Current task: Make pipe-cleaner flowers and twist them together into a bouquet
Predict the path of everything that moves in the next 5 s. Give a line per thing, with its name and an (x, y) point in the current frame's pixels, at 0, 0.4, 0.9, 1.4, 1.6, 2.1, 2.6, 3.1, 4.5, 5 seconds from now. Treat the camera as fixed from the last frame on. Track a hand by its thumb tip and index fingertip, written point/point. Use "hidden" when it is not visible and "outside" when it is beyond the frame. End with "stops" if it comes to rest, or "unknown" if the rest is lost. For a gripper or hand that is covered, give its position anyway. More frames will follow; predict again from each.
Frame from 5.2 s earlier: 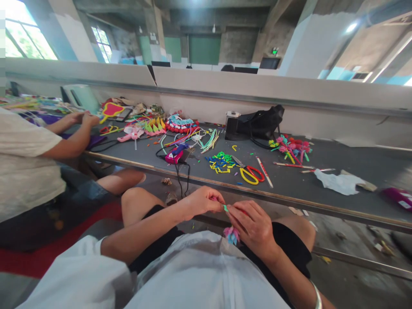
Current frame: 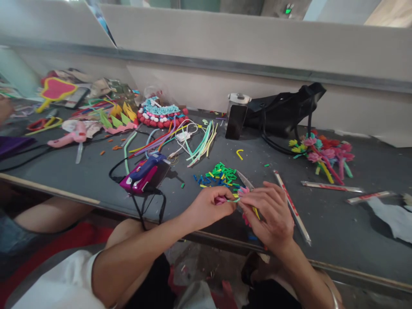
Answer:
pipe-cleaner flower bouquet: (239, 200) (235, 200) (237, 207) (238, 204) (240, 205) (237, 208) (250, 222) (246, 213) (258, 238) (254, 230)
left hand: (238, 207)/(234, 209) (236, 204)/(231, 207) (232, 212)/(229, 217) (231, 205)/(235, 207) (232, 206)/(234, 209) (235, 207)/(232, 211) (235, 214)/(236, 218) (234, 209)/(236, 210) (237, 221)/(238, 230) (238, 213)/(239, 216)
right hand: (242, 201)/(241, 202) (240, 203)/(233, 200) (239, 207)/(236, 209) (241, 203)/(238, 204) (239, 205)/(234, 201) (239, 208)/(235, 207) (241, 208)/(244, 213) (240, 206)/(239, 205) (246, 216)/(252, 228) (245, 210)/(245, 218)

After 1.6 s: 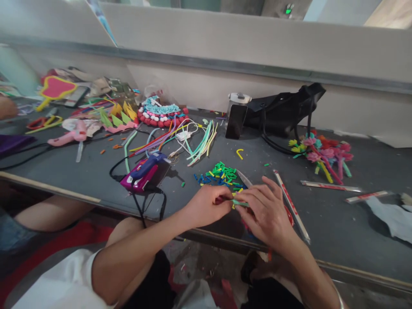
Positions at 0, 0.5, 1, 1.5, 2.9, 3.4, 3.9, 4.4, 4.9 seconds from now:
pipe-cleaner flower bouquet: (239, 203) (237, 206) (250, 220) (245, 211) (258, 236) (253, 228) (252, 228) (253, 231) (259, 241)
left hand: (232, 204)/(234, 207) (235, 205)/(232, 209) (235, 212)/(236, 216) (234, 207)/(236, 209) (237, 219)/(238, 228) (238, 211)/(239, 214) (234, 212)/(236, 214) (233, 214)/(236, 219) (239, 226)/(234, 232)
right hand: (238, 204)/(234, 200) (239, 206)/(235, 205) (241, 206)/(243, 211) (240, 205)/(239, 204) (246, 214)/(252, 226) (245, 208)/(245, 216) (244, 209)/(242, 217) (244, 211)/(244, 220) (244, 222)/(252, 232)

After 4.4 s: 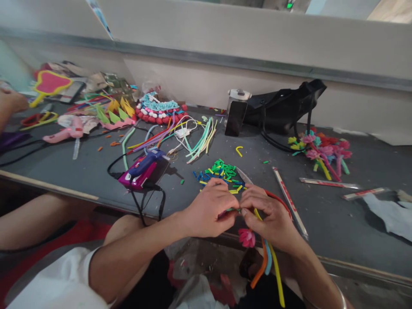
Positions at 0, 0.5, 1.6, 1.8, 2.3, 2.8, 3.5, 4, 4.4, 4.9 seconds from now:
pipe-cleaner flower bouquet: (252, 227) (258, 237) (239, 221) (240, 222) (230, 212) (231, 223) (233, 218) (233, 219) (234, 223) (235, 223)
left hand: (232, 211)/(236, 215) (238, 222)/(234, 228) (242, 204)/(234, 204) (244, 212)/(237, 207) (236, 199)/(231, 199) (244, 207)/(240, 207) (244, 212)/(237, 209) (244, 211)/(238, 212) (243, 215)/(239, 217) (242, 213)/(243, 217)
right hand: (244, 208)/(243, 217) (244, 219)/(252, 228) (242, 204)/(242, 212) (241, 205)/(243, 217) (248, 197)/(243, 201) (239, 198)/(233, 192) (238, 197)/(236, 194) (242, 195)/(239, 197) (239, 202)/(236, 204) (240, 200)/(240, 207)

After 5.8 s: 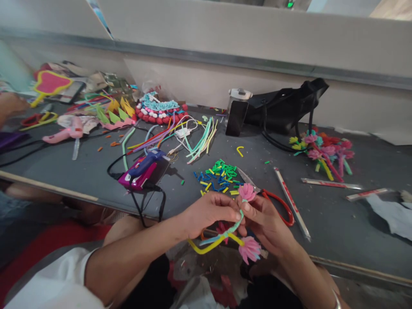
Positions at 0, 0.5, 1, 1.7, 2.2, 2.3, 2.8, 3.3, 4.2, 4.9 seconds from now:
pipe-cleaner flower bouquet: (236, 226) (236, 226) (236, 226) (235, 225) (234, 221) (235, 222) (233, 222) (249, 233) outside outside
left hand: (242, 218)/(243, 223) (242, 217)/(242, 221) (242, 215)/(241, 221) (242, 218)/(239, 220) (241, 213)/(238, 217) (242, 213)/(239, 218) (239, 212)/(237, 216) (257, 232)/(251, 239) unknown
right hand: (241, 204)/(240, 209) (242, 204)/(240, 206) (242, 201)/(240, 207) (242, 205)/(238, 205) (239, 198)/(238, 205) (241, 198)/(240, 206) (239, 200)/(237, 203) (250, 214)/(247, 216) unknown

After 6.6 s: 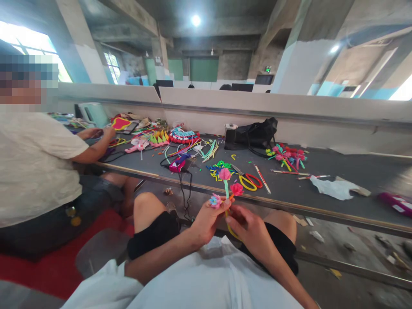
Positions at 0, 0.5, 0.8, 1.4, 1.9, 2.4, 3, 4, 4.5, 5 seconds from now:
pipe-cleaner flower bouquet: (227, 196) (221, 190) (217, 188) (215, 194) (215, 196) (219, 171) (229, 154) (222, 161) (225, 163) (223, 177)
left hand: (231, 201)/(230, 201) (226, 193)/(228, 194) (222, 191)/(220, 191) (217, 191)/(212, 194) (224, 203)/(223, 204) (226, 175)/(224, 176) (226, 157)/(229, 157) (227, 157)/(226, 161) (221, 153)/(218, 150) (222, 181)/(221, 182)
right hand: (229, 218)/(228, 213) (231, 211)/(229, 220) (232, 212)/(226, 218) (252, 214)/(247, 208) (226, 211)/(220, 216) (228, 180)/(224, 186) (234, 160)/(231, 162) (229, 166)/(227, 169) (231, 167)/(229, 170) (224, 179)/(225, 186)

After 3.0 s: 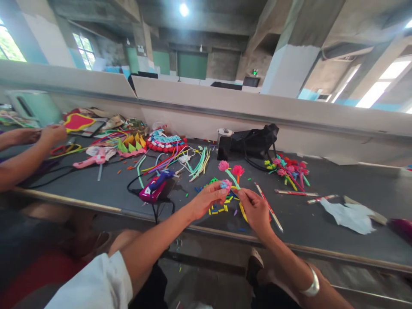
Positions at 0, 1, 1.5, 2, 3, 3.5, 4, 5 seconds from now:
pipe-cleaner flower bouquet: (232, 182) (219, 188) (222, 190) (223, 217) (212, 200) (216, 191) stops
left hand: (228, 191)/(231, 187) (228, 186)/(225, 189) (218, 179)/(213, 172) (221, 226)/(219, 226) (216, 194)/(219, 200) (218, 186)/(221, 191) stops
right hand: (239, 192)/(233, 192) (230, 197)/(226, 200) (233, 199)/(229, 201) (225, 223)/(226, 232) (211, 153)/(211, 157) unknown

